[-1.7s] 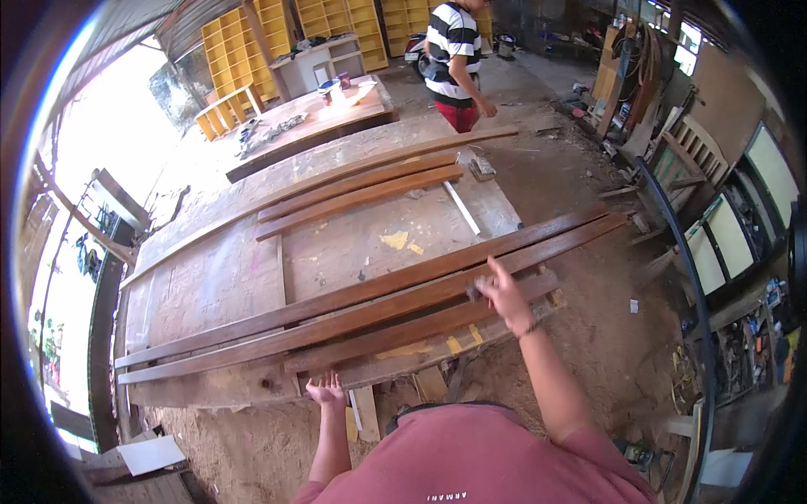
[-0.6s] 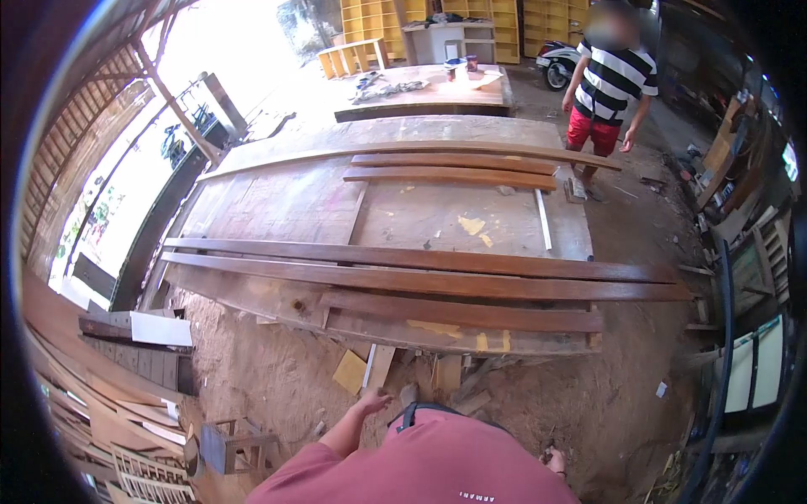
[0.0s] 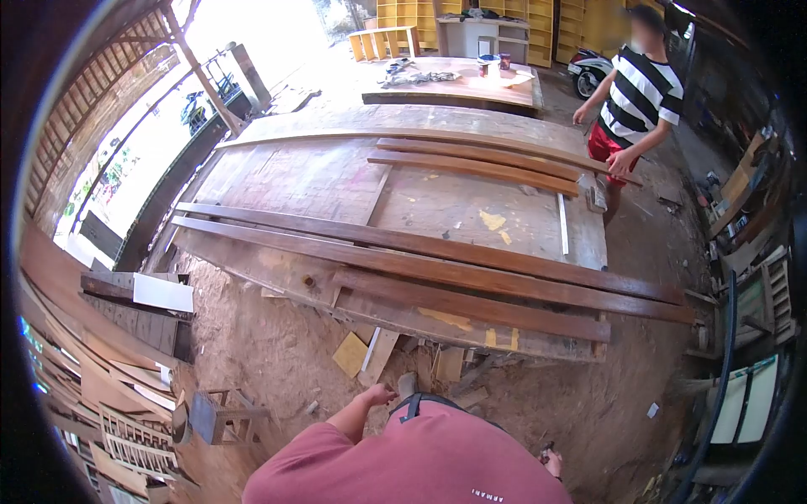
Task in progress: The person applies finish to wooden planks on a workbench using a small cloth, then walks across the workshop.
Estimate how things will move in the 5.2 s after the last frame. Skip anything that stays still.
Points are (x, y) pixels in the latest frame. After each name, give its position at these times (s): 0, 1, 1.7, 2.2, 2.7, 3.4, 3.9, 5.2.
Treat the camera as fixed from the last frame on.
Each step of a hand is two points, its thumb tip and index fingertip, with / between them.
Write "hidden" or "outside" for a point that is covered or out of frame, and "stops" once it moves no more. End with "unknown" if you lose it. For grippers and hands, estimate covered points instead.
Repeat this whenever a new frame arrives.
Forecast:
left hand: (399, 395)/(394, 397) (399, 390)/(394, 392) (400, 393)/(394, 395) (402, 391)/(397, 394) (405, 388)/(400, 391) (403, 387)/(399, 389) (404, 388)/(401, 389) (458, 375)/(460, 338)
right hand: (552, 450)/(547, 453) (552, 444)/(554, 447) (551, 446)/(553, 447) (548, 447)/(550, 447) (549, 447)/(551, 448) (543, 450)/(547, 452) (542, 452)/(546, 454) (537, 466)/(540, 468)

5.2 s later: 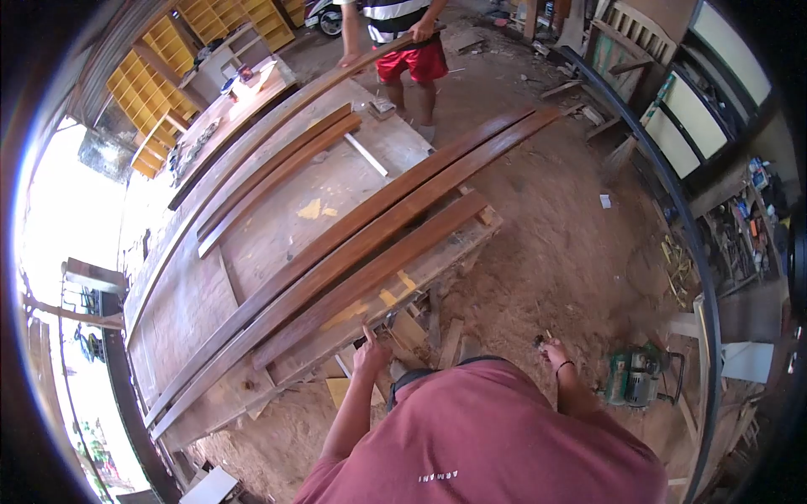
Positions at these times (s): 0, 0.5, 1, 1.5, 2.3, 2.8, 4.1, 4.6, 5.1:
small stained cloth wad: (540, 340) (541, 336) (540, 323) (539, 311) (542, 335) (546, 346) (504, 440) (490, 441) (453, 349)
left hand: (388, 351)/(360, 324) (389, 352)/(391, 344) (375, 361)/(372, 357) (380, 412)/(379, 411) (385, 388)/(386, 386) (398, 375)/(395, 373) (406, 358)/(400, 353) (389, 358)/(387, 357) (342, 403)/(341, 407)
right hand: (542, 344)/(546, 343) (542, 337)/(545, 337) (544, 337)/(544, 337) (536, 308)/(537, 308) (545, 337)/(549, 333) (546, 347)/(550, 345) (506, 443)/(505, 442) (494, 438)/(494, 437) (453, 345)/(455, 343)

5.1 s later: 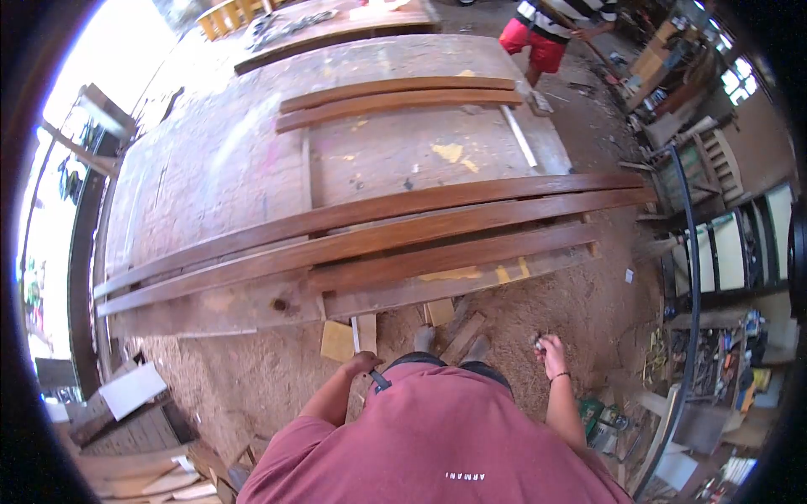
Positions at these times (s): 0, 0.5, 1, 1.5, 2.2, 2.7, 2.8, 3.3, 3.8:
small stained cloth wad: (538, 345) (446, 274) (433, 241) (380, 249) (339, 250) (304, 249) (321, 241) (263, 263) (289, 247)
left hand: (385, 361)/(376, 364) (364, 367)/(359, 368) (362, 369)/(359, 373) (361, 369)/(359, 372) (358, 374)/(356, 377) (366, 396)/(366, 401) (368, 403)/(369, 406) (375, 408)/(377, 412) (376, 401)/(379, 406)
right hand: (541, 341)/(542, 340) (452, 273)/(457, 268) (440, 240)/(442, 234) (389, 245)/(390, 243) (343, 244)/(343, 243) (306, 240)/(307, 239) (317, 236)/(319, 234) (262, 255)/(264, 253) (287, 240)/(289, 239)

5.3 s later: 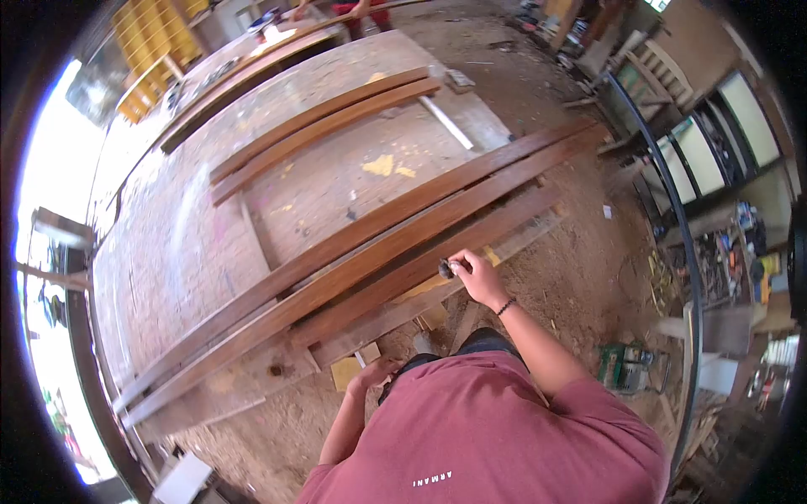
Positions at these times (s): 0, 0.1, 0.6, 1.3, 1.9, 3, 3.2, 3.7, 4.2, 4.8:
small stained cloth wad: (446, 268) (470, 277) (553, 284) (638, 238) (635, 160) (637, 114) (628, 104) (603, 89) (586, 79) (574, 68)
left hand: (399, 364)/(397, 363) (415, 356)/(413, 351) (547, 303)/(545, 292) (640, 245)/(641, 246) (639, 166)/(636, 167) (641, 116)/(638, 120) (634, 106)/(630, 110) (610, 91)/(607, 94) (593, 79)/(589, 82) (581, 68)/(575, 69)
right hand: (457, 266)/(457, 262) (478, 276)/(477, 274) (566, 290)/(564, 286) (649, 261)/(645, 260) (703, 178)/(682, 156) (664, 110)/(665, 117) (651, 96)/(652, 102) (619, 77)/(619, 79) (586, 88)/(590, 89) (582, 91)/(586, 93)

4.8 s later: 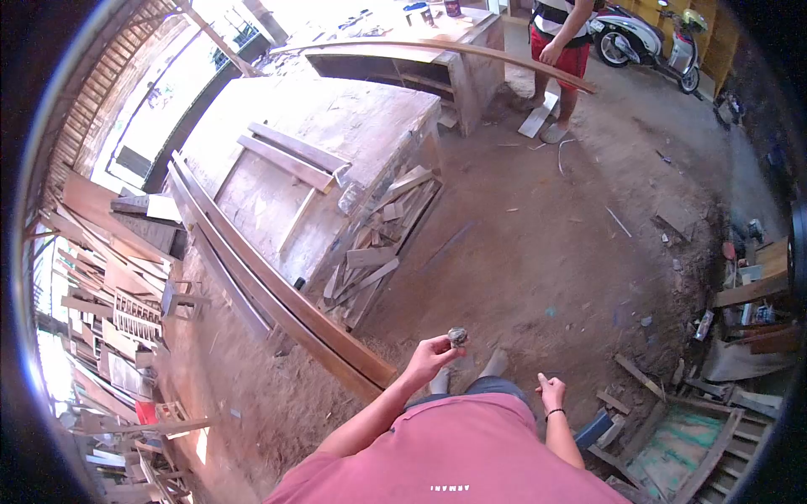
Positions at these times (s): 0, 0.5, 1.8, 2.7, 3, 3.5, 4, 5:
small stained cloth wad: (456, 336) (463, 283) (323, 219) (310, 195) (305, 179) (298, 179) (286, 179) (280, 166)
left hand: (460, 351)/(464, 340) (467, 295)/(470, 288) (329, 219)/(333, 217) (314, 192)/(313, 197) (308, 181)/(299, 181) (302, 186)/(292, 179) (287, 185)/(282, 181) (279, 168)/(276, 170)
right hand: (542, 377)/(542, 385) (571, 351)/(568, 353) (512, 226)/(515, 226) (460, 188)/(460, 187) (460, 183)/(463, 183) (425, 177)/(426, 178) stops

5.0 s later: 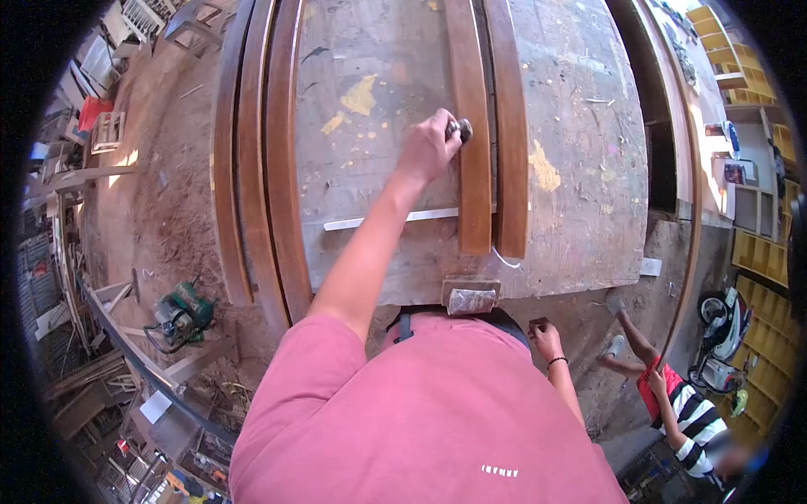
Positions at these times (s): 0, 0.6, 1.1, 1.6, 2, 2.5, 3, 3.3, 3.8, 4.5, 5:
small stained cloth wad: (462, 130) (461, 245) (468, 231) (476, 265) (494, 243) (503, 257) (537, 247) (556, 225) (560, 265) (540, 283) (592, 288)
left hand: (457, 133)/(449, 124) (454, 250)/(449, 239) (468, 240)/(464, 228) (474, 263)/(472, 253) (488, 248)/(488, 238) (502, 260)/(498, 250) (533, 254)/(530, 243) (556, 227)/(551, 218) (561, 267)/(550, 257) (540, 285)/(529, 277) (593, 289)/(587, 277)
right hand: (534, 326)/(533, 326) (533, 322)/(533, 319) (532, 321)/(532, 319) (531, 336)/(532, 334) (528, 330)/(529, 327) (536, 326)/(537, 324) (544, 326)/(544, 325) (551, 332)/(551, 331) (557, 330)/(555, 329) (567, 320)/(566, 318) (568, 327)/(567, 328)

